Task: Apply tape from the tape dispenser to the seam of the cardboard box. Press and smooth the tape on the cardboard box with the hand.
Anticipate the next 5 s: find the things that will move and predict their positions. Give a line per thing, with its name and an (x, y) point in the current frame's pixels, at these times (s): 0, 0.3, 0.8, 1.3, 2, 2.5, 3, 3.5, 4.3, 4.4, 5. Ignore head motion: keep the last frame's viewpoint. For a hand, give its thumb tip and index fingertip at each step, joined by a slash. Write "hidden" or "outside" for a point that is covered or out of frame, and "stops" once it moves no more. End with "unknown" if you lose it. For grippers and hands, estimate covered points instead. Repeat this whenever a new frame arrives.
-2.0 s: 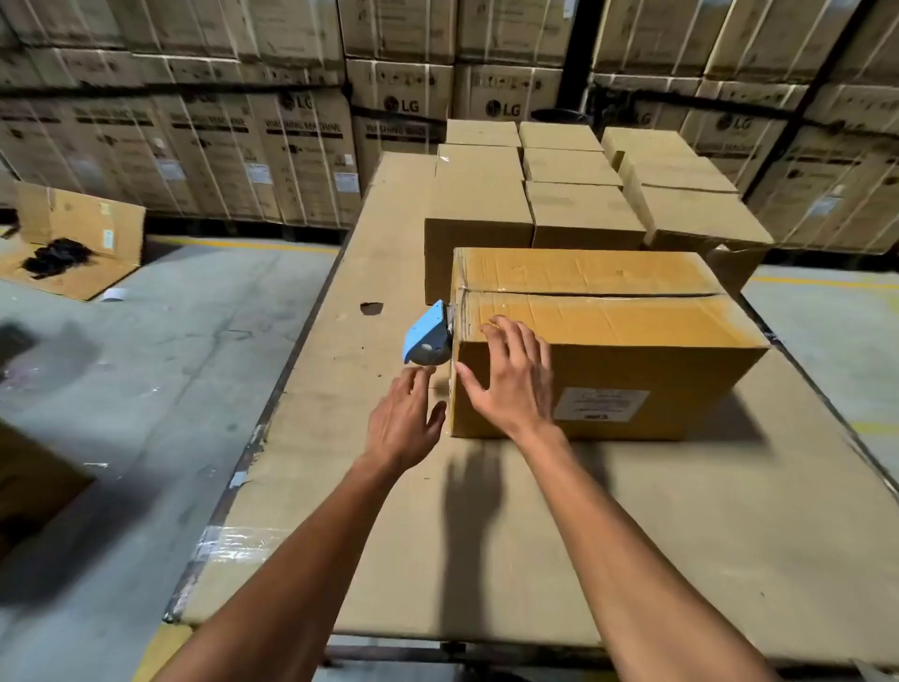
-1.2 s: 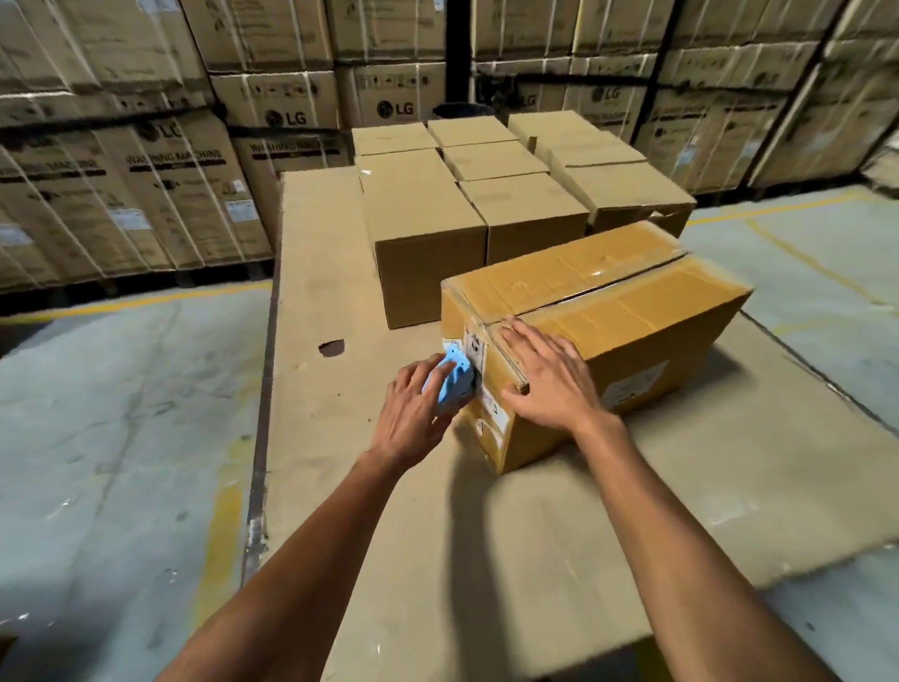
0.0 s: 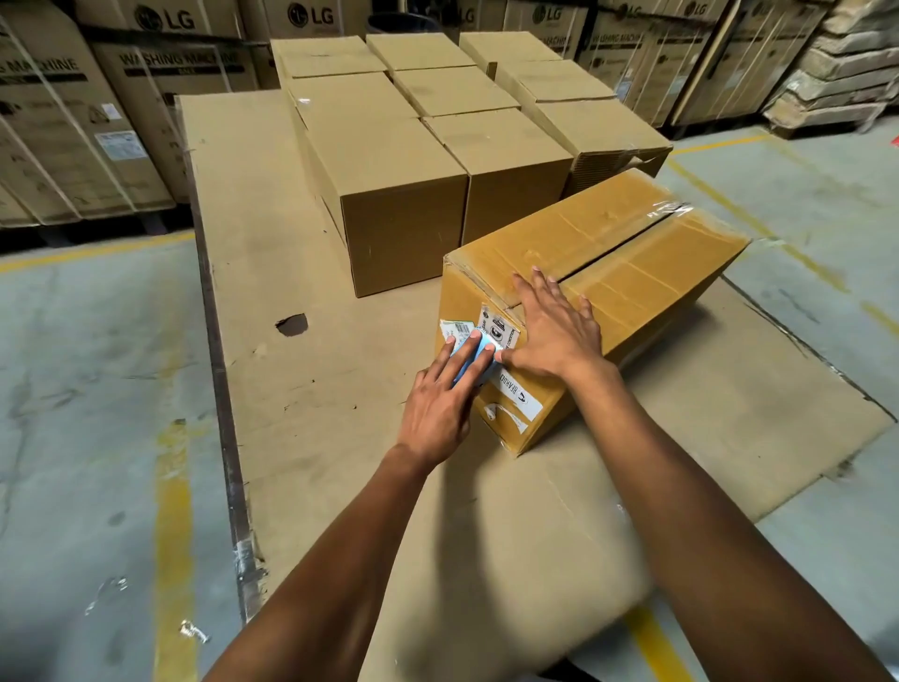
blue tape dispenser with clear tape roll: (475, 360) (473, 362) (469, 359) (479, 386) (445, 381) (423, 382) (407, 392) (401, 429) (358, 427) stops
left hand: (472, 392)/(485, 346) (468, 395)/(484, 345) (465, 395)/(483, 345) (480, 421)/(486, 377) (452, 410)/(450, 366) (422, 412)/(421, 361) (428, 430)/(387, 369) (401, 465)/(382, 416) (408, 409)/(397, 374) (433, 399)/(424, 372) (538, 373)/(501, 338)
right hand: (496, 352)/(520, 266) (492, 352)/(519, 263) (491, 348)/(516, 265) (491, 355)/(517, 265) (486, 335)/(497, 278) (432, 398)/(417, 327) (391, 382)/(406, 340) (389, 410)/(402, 416) (418, 363)/(416, 362) (419, 335)/(411, 329) (524, 318)/(513, 279)

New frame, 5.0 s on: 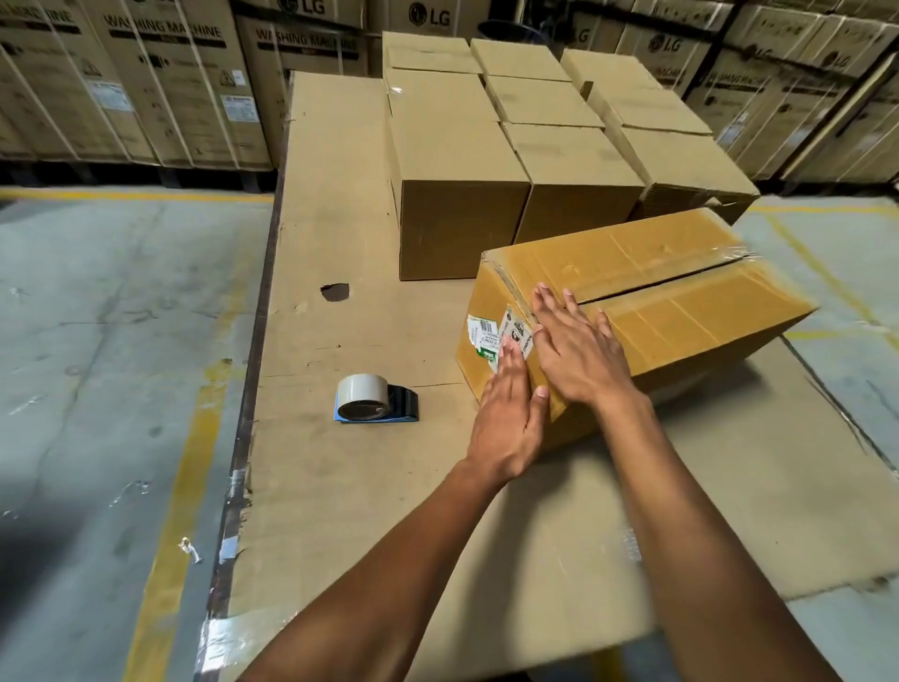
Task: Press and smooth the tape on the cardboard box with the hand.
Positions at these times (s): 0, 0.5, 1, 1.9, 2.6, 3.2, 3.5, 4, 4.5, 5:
left hand: (541, 385)/(515, 344) (532, 367)/(511, 333) (539, 349)/(517, 307) (534, 347)/(516, 317) (525, 344)/(524, 318) (520, 348)/(515, 320) (516, 333)/(508, 311) (533, 333)/(519, 304) (532, 345)/(521, 315) (517, 343)/(512, 319)
right hand: (539, 327)/(539, 288) (540, 329)/(539, 289) (539, 326)/(546, 290) (546, 326)/(542, 289) (538, 321)/(560, 286) (556, 316)/(578, 289) (553, 316)/(575, 287) (549, 325)/(543, 291) (551, 325)/(545, 288) (553, 320)/(563, 288)

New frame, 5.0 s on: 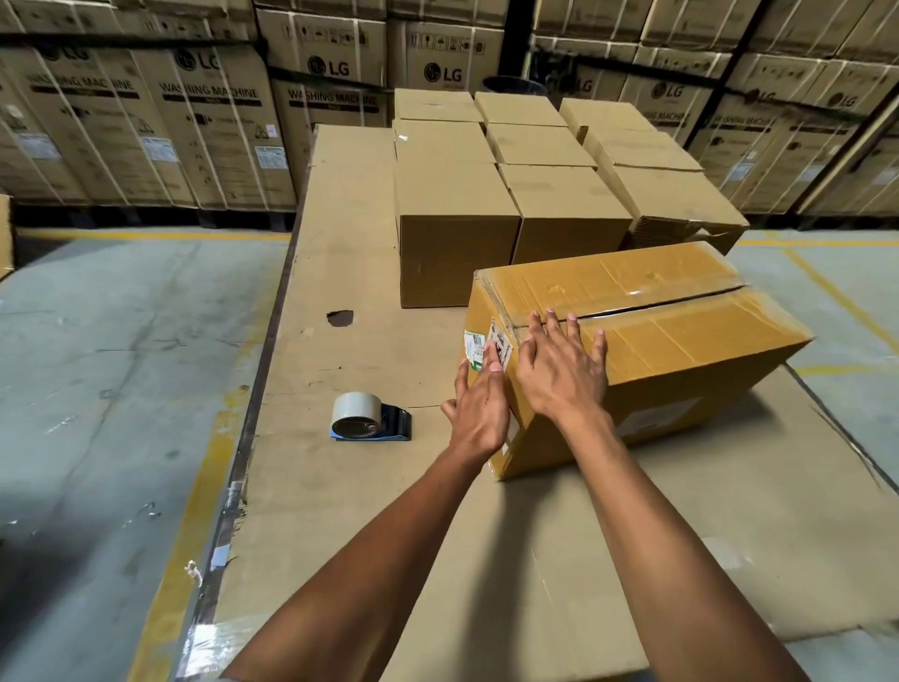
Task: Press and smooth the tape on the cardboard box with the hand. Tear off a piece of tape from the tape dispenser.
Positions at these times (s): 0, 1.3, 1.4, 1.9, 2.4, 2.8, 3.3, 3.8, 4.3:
left hand: (494, 359)/(493, 339) (359, 394)/(361, 383) (364, 396)/(365, 386) (358, 397)/(364, 392) (376, 407)/(374, 390) (363, 401)/(365, 384) (377, 397)/(359, 378) (367, 396)/(346, 388) (381, 393)/(350, 378)
right hand: (527, 338)/(540, 309) (405, 415)/(411, 427) (398, 411)/(404, 424) (403, 419)/(406, 425) (408, 420)/(406, 424) (414, 422)/(409, 424) (418, 421)/(409, 419) (417, 421)/(413, 422) (411, 413)/(409, 413)

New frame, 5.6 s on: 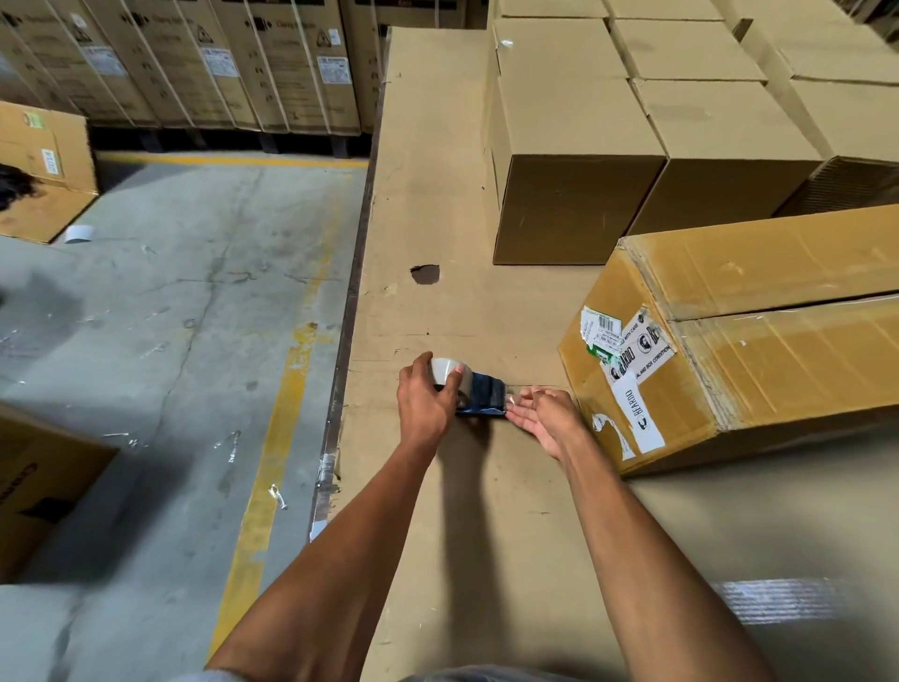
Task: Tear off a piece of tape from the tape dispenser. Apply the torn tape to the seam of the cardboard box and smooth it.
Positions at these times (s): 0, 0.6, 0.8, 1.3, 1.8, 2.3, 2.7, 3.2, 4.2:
blue tape dispenser with clear tape roll: (468, 389) (468, 389) (463, 385) (448, 376) (455, 386) stops
orange-brown cardboard box with labels: (763, 332) (763, 332) (763, 332) (763, 332) (763, 332) (763, 332) (745, 329) (708, 301) (655, 253)
left hand: (460, 368)/(430, 356) (455, 366)/(428, 356) (448, 363)/(425, 356) (435, 361)/(411, 347) (455, 349)/(436, 334) (644, 353)/(628, 322) (845, 433)/(812, 364) (751, 371)/(777, 326) (691, 307)/(734, 239)
right hand: (529, 396)/(516, 404) (511, 399)/(511, 399) (509, 394)/(507, 394) (519, 382)/(495, 394) (528, 360)/(516, 356) (719, 303)/(688, 278) (869, 331)/(840, 315) (825, 360)/(819, 303) (830, 301)/(841, 247)

